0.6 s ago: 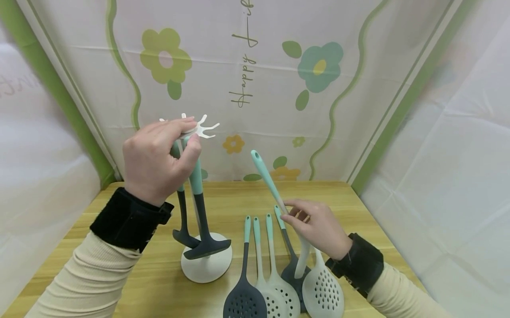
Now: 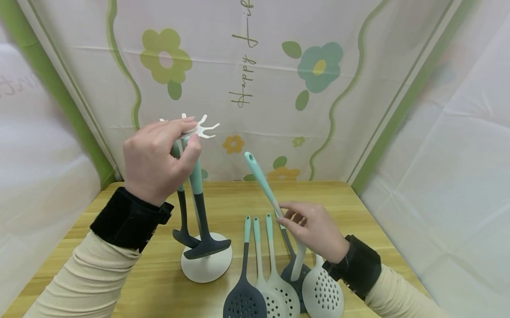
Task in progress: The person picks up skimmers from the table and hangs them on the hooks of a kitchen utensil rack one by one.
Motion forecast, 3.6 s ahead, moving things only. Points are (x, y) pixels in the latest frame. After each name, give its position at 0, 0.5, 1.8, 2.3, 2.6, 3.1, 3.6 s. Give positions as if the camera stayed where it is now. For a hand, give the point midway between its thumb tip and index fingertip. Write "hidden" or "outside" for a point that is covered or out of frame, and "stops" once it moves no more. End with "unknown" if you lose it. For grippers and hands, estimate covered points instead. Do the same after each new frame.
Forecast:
white skimmer with teal handle: (284, 221) (279, 220) (267, 215) (260, 210) (259, 209) (256, 205) (250, 203)
right hand: (277, 217) (273, 217) (260, 213) (255, 210) (254, 209) (251, 205) (244, 203)

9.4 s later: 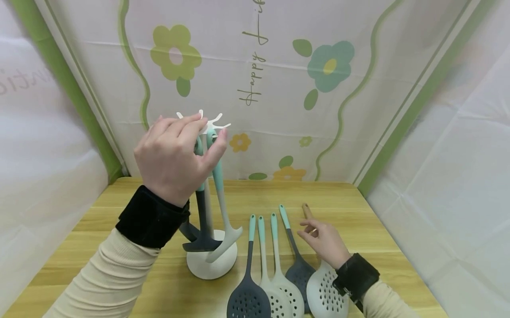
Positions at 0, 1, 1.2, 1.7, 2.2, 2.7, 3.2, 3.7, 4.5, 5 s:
white skimmer with wooden handle: (324, 263) (324, 263) (324, 263) (324, 255) (324, 255) (323, 254) (322, 251) (320, 245) (314, 233) (311, 226)
right hand: (300, 231) (316, 235) (319, 238) (322, 244) (320, 252) (320, 252) (319, 247) (315, 238) (309, 228) (307, 220)

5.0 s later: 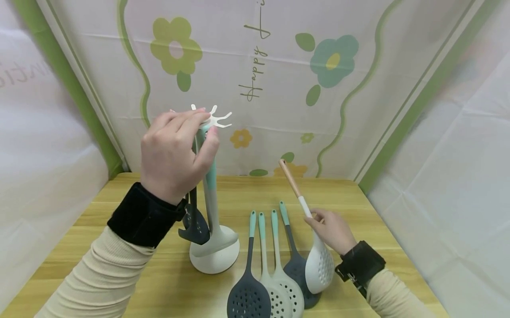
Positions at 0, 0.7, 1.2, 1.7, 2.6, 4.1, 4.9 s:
white skimmer with wooden handle: (312, 223) (306, 213) (300, 209) (293, 204) (283, 206) (268, 202) (258, 201)
right hand: (308, 217) (303, 210) (296, 210) (291, 211) (281, 215) (267, 211) (256, 209)

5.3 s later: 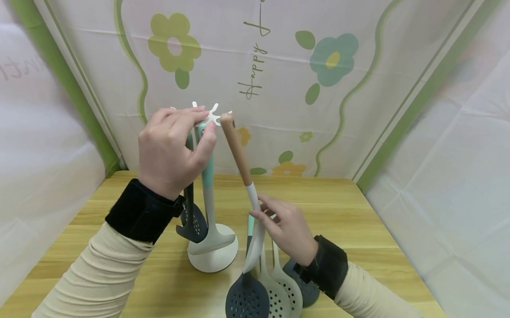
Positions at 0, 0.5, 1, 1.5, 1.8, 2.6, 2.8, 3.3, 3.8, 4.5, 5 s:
white skimmer with wooden handle: (254, 198) (248, 197) (234, 194) stops
left hand: (206, 119) (215, 119) (213, 120) (213, 121) (213, 121) (217, 121) (217, 120) (216, 123) (214, 124) (216, 120) (213, 120)
right hand: (251, 207) (244, 213) (244, 215) (250, 215) (259, 215) (273, 218) (274, 219) (279, 220) (283, 223) (292, 233) (293, 240)

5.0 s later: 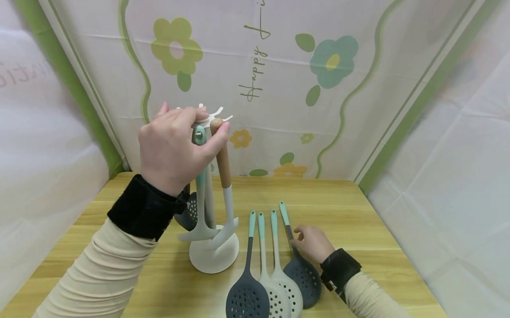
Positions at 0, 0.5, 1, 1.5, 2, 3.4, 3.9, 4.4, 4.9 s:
white utensil rack with hooks: (210, 197) (211, 197) (213, 196) (214, 195) (216, 196) (221, 198) stops
dark skimmer with teal handle: (295, 249) (296, 249) (299, 247) (297, 243) (298, 244) (300, 238) (299, 229) (295, 219) (290, 209)
right hand: (294, 241) (292, 246) (293, 247) (291, 252) (292, 250) (294, 242) (292, 233) (290, 228) (287, 221)

